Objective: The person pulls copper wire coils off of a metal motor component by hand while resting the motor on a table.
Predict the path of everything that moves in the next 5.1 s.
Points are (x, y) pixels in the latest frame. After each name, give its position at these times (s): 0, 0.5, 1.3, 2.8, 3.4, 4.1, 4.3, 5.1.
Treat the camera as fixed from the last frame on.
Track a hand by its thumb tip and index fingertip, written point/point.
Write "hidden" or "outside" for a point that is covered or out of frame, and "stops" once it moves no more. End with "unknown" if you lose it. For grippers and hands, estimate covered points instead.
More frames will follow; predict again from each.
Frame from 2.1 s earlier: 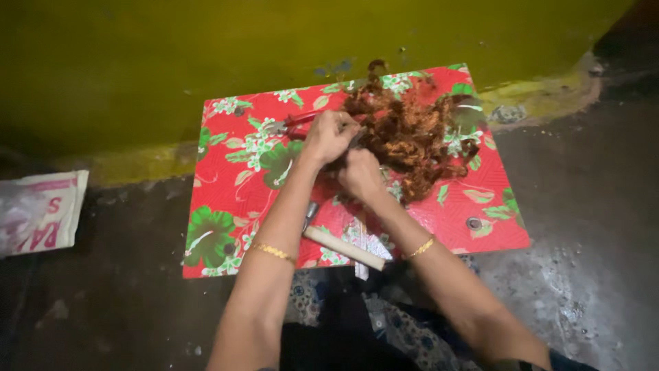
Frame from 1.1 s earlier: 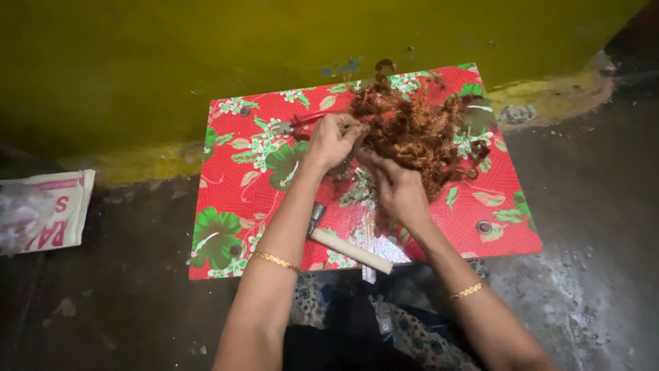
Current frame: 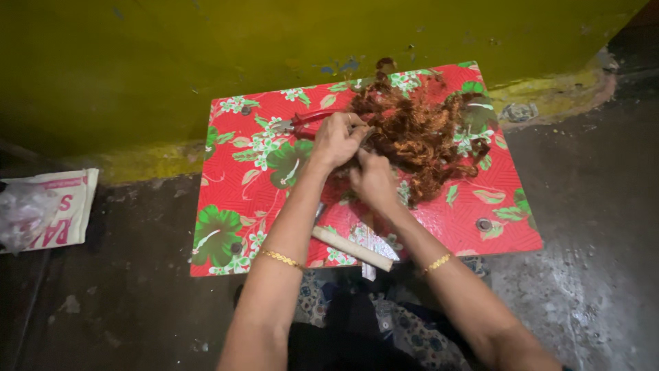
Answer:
left hand: (365, 130)/(363, 126) (365, 128)/(363, 123) (368, 129)/(365, 125) (374, 127)/(371, 121) (368, 126)/(369, 121) (366, 139)/(347, 132) (366, 133)/(361, 121) (362, 136)/(361, 124)

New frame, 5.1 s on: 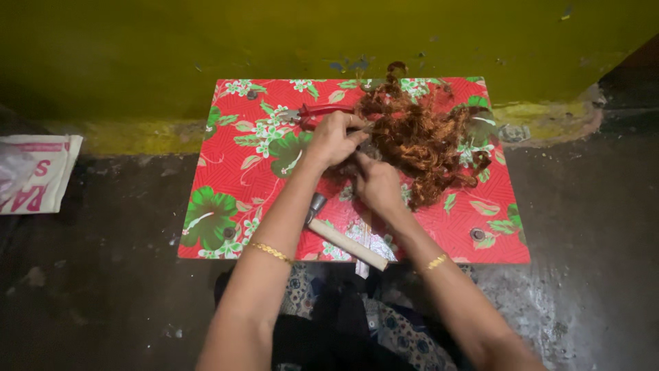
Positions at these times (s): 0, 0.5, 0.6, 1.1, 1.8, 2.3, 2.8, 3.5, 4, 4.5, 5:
left hand: (364, 137)/(365, 124) (364, 136)/(364, 126) (364, 136)/(363, 124) (364, 136)/(364, 126) (362, 134)/(362, 125) (364, 139)/(363, 128) (362, 137)/(363, 126) (364, 138)/(364, 128) (365, 135)/(365, 124) (368, 135)/(367, 126) (375, 146)/(372, 130)
right hand: (357, 171)/(354, 154) (355, 164)/(353, 150) (353, 165)/(352, 154) (349, 160)/(354, 157) (355, 174)/(357, 165) (352, 163)/(353, 164) (358, 178)/(357, 172) (358, 180)/(354, 171) (360, 179)/(359, 173) (350, 165)/(352, 168) (361, 188)/(361, 176)

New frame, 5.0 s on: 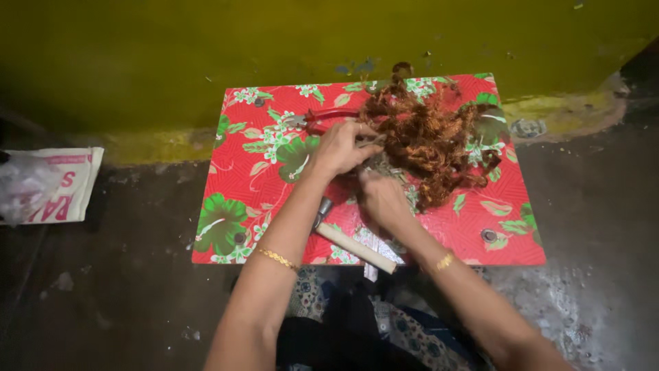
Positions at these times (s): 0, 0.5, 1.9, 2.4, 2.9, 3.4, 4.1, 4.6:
left hand: (377, 150)/(373, 134) (372, 145)/(364, 134) (370, 140)/(358, 134) (369, 138)/(366, 131) (370, 137)/(369, 132) (368, 137)/(365, 129) (369, 141)/(371, 128) (369, 137)/(364, 128)
right hand: (365, 192)/(365, 180) (375, 186)/(370, 166) (356, 172)/(357, 162) (358, 171)/(363, 161) (359, 165)/(361, 158) (354, 180)/(356, 164) (366, 188)/(363, 178) (361, 184)/(358, 171)

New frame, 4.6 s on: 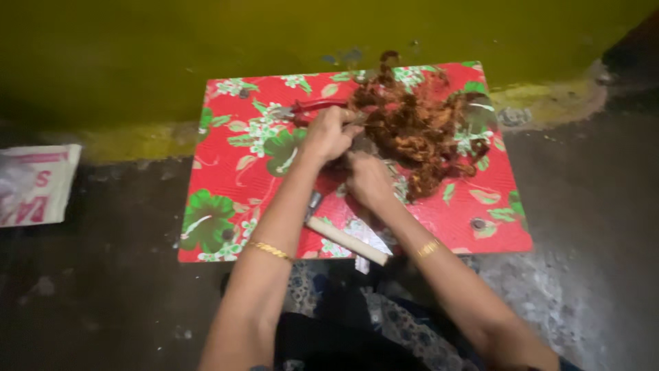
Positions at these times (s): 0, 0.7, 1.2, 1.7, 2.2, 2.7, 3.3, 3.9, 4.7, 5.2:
left hand: (360, 128)/(356, 119) (363, 131)/(361, 120) (358, 122)/(356, 112) (356, 130)/(342, 120) (362, 121)/(353, 117) (363, 120)/(356, 118) (367, 119)/(361, 116) (369, 118)/(361, 116) (372, 123)/(365, 117) (380, 127)/(374, 123)
right hand: (353, 175)/(350, 162) (351, 176)/(349, 166) (391, 175)/(387, 157) (372, 184)/(362, 160) (362, 168)/(352, 144) (365, 166)/(356, 146) (356, 173)/(353, 160) (352, 166)/(351, 157) (355, 164)/(355, 161) (362, 172)/(362, 169)

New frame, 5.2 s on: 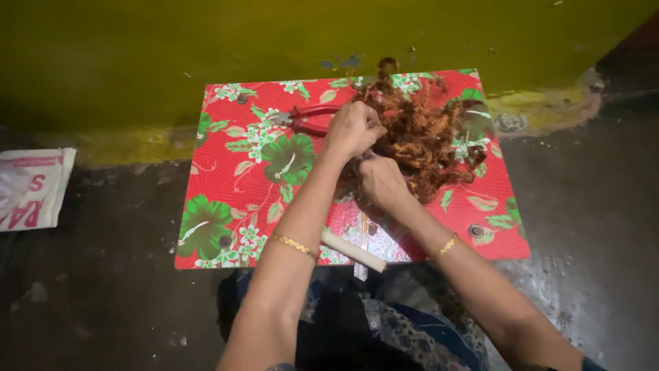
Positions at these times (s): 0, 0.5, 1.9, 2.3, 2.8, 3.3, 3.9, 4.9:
right hand: (364, 174)/(364, 172) (364, 174)/(356, 157) (365, 171)/(359, 152) (364, 162)/(362, 152) (362, 157)/(367, 152) (361, 158)/(357, 146) (361, 158)/(367, 154) (364, 164)/(363, 156)

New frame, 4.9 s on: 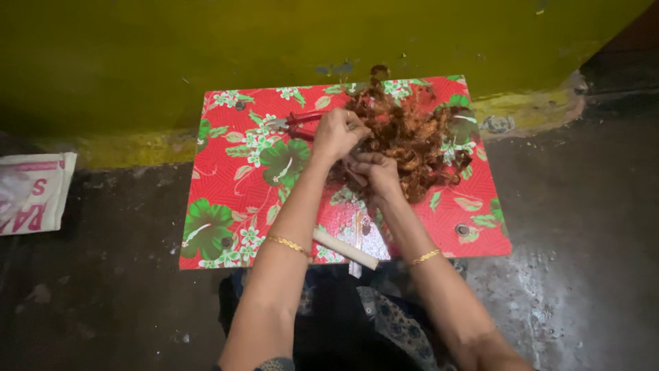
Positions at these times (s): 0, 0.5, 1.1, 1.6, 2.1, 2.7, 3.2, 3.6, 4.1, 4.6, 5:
right hand: (355, 164)/(354, 156) (355, 171)/(359, 167) (354, 162)/(360, 160) (352, 161)/(359, 161) (353, 164)/(356, 162) (351, 158)/(356, 157) (350, 167)/(351, 151) (348, 177)/(348, 159) (347, 177)/(348, 165) (347, 187)/(349, 170) (352, 189)/(353, 167)

